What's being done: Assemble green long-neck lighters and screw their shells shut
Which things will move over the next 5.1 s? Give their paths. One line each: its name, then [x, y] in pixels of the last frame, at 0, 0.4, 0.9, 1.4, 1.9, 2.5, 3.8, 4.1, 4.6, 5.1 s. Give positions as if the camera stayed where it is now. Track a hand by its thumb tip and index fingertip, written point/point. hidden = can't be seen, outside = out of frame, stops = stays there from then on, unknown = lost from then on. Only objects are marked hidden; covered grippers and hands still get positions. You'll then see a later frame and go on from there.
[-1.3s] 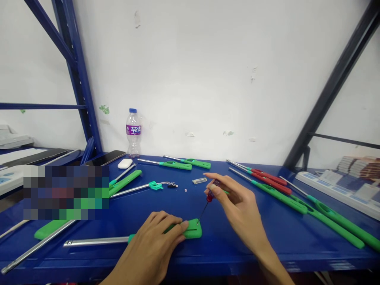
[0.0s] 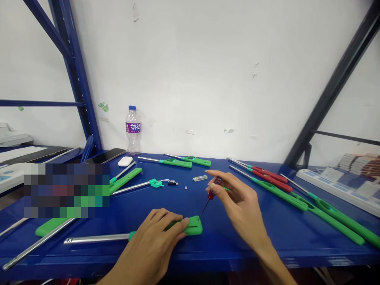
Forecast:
green long-neck lighter: [160, 231] [160, 231] [160, 231] [160, 230] [161, 230] [160, 231] [161, 231] [160, 232] [162, 231] [168, 244]
small red and purple screwdriver: [210, 197] [211, 197] [205, 199] [206, 201] [208, 198] [206, 200] [203, 202] [204, 202] [209, 201] [208, 203]
left hand: [180, 227]/[192, 223] [181, 228]/[193, 223] [180, 228]/[192, 223] [179, 229]/[192, 223] [179, 228]/[193, 222] [179, 229]/[191, 224] [181, 229]/[193, 222] [180, 233]/[192, 224] [158, 240]/[191, 221] [174, 247]/[184, 227]
right hand: [211, 183]/[206, 173] [201, 190]/[199, 178] [204, 193]/[198, 178] [207, 190]/[198, 173] [208, 192]/[199, 175] [205, 190]/[197, 180] [201, 189]/[196, 190] [205, 188]/[202, 192] [215, 201]/[217, 199] [204, 242]/[190, 234]

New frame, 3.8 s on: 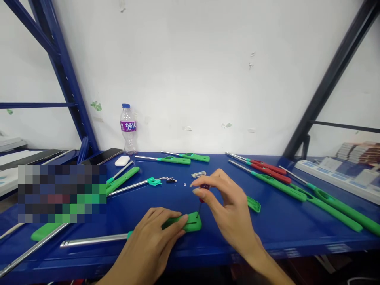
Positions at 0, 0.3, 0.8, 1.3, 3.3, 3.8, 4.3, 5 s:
green long-neck lighter: [159, 230] [159, 230] [161, 229] [166, 242] [249, 183] stops
green lighter shell half: [247, 200] [247, 200] [247, 200] [247, 200] [247, 200] [247, 200] [238, 188] [189, 228]
green lighter shell half: hidden hidden hidden hidden [272, 203] [194, 211] [190, 210] [186, 206]
left hand: [180, 226]/[192, 218] [179, 230]/[191, 221] [157, 238]/[190, 218] [172, 245]/[182, 224] [155, 214]/[165, 201] [165, 220]/[174, 212] [168, 216]/[169, 211] [154, 203]/[160, 197]
right hand: [198, 185]/[192, 187] [201, 184]/[199, 189] [213, 197]/[215, 195] [202, 239]/[188, 231] [283, 205]/[268, 196] [220, 201]/[211, 199] [251, 195]/[240, 183] [197, 207]/[190, 203]

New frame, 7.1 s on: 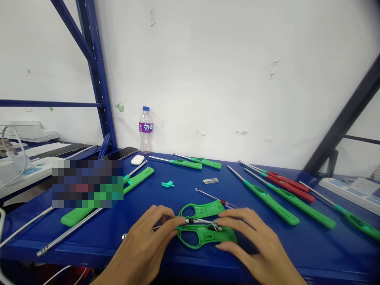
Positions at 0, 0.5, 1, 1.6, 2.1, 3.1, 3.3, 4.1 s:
green lighter shell half: [205, 235] [200, 229] stops
metal lighter neck tube with wires: [169, 225] [165, 236] [168, 243] [172, 248] [174, 251] [180, 258] [179, 262] [176, 259]
left hand: [170, 224]/[185, 218] [158, 239]/[187, 231] [160, 249]/[190, 239] [172, 251]/[195, 239] [177, 255]/[199, 243] [184, 252]/[202, 246] [186, 254]/[200, 252] [189, 256]/[201, 251]
right hand: [219, 238]/[216, 222] [203, 234]/[197, 232] [212, 239]/[198, 235] [207, 246]/[199, 243] [211, 244]/[200, 240] [206, 246]/[203, 250] [210, 252]/[206, 258] [213, 242]/[207, 251]

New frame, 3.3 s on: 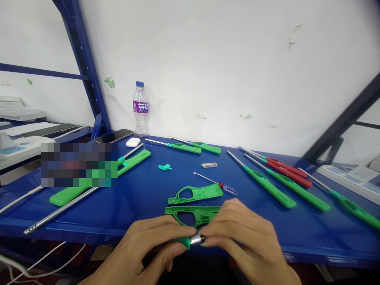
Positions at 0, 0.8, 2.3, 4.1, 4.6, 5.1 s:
metal lighter neck tube with wires: [173, 244] [170, 241] [169, 241] [177, 250] [175, 252] [170, 252]
left hand: [181, 237]/[196, 234] [184, 237]/[197, 233] [183, 238]/[195, 222] [191, 247]/[208, 241] [197, 253]/[206, 251] unknown
right hand: [207, 235]/[202, 241] [211, 226]/[204, 233] [211, 236]/[200, 225] [212, 232]/[206, 238] [213, 243]/[194, 240] [213, 243]/[203, 242]

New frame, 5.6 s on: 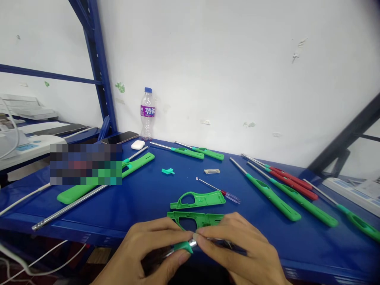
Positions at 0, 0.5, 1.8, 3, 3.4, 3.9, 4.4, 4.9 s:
metal lighter neck tube with wires: [170, 252] [171, 251] [179, 261] [175, 255] [173, 231] [158, 211] stops
left hand: [189, 248]/[200, 240] [192, 249]/[199, 241] [203, 266]/[203, 261] [193, 254]/[201, 250] [172, 233]/[194, 222] [153, 214]/[172, 211] [137, 214]/[169, 210] [129, 219]/[168, 210]
right hand: [218, 249]/[197, 244] [206, 248]/[194, 237] [202, 243]/[204, 259] [207, 245]/[200, 250] [204, 221]/[204, 227] [203, 225]/[203, 205] [205, 238]/[204, 232] [210, 226]/[204, 223]

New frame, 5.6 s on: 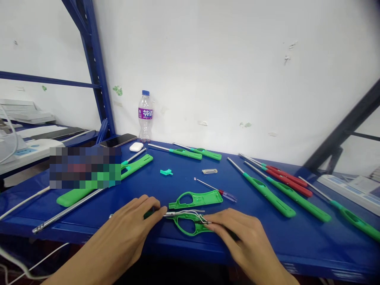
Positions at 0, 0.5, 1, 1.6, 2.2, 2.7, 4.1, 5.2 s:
green lighter shell half: [199, 223] [198, 225] [200, 221] [202, 222] [206, 221] [205, 221] [208, 221] [208, 222]
metal lighter neck tube with wires: [159, 214] [158, 216] [159, 212] [149, 211] [153, 209] [149, 209] [154, 210] [153, 211]
teal plastic trigger: [166, 172] [166, 172] [166, 172] [167, 179] [188, 219] [194, 224] [198, 221] [199, 220]
left hand: [136, 219]/[167, 213] [139, 218]/[169, 214] [152, 213]/[170, 208] [163, 178]/[166, 178] [156, 221]/[193, 208] [168, 227]/[193, 216] [179, 212]/[196, 215] [180, 210]/[198, 214]
right hand: [210, 224]/[202, 224] [208, 227]/[200, 225] [210, 224]/[200, 227] [210, 223]/[205, 224] [209, 222]/[206, 227] stops

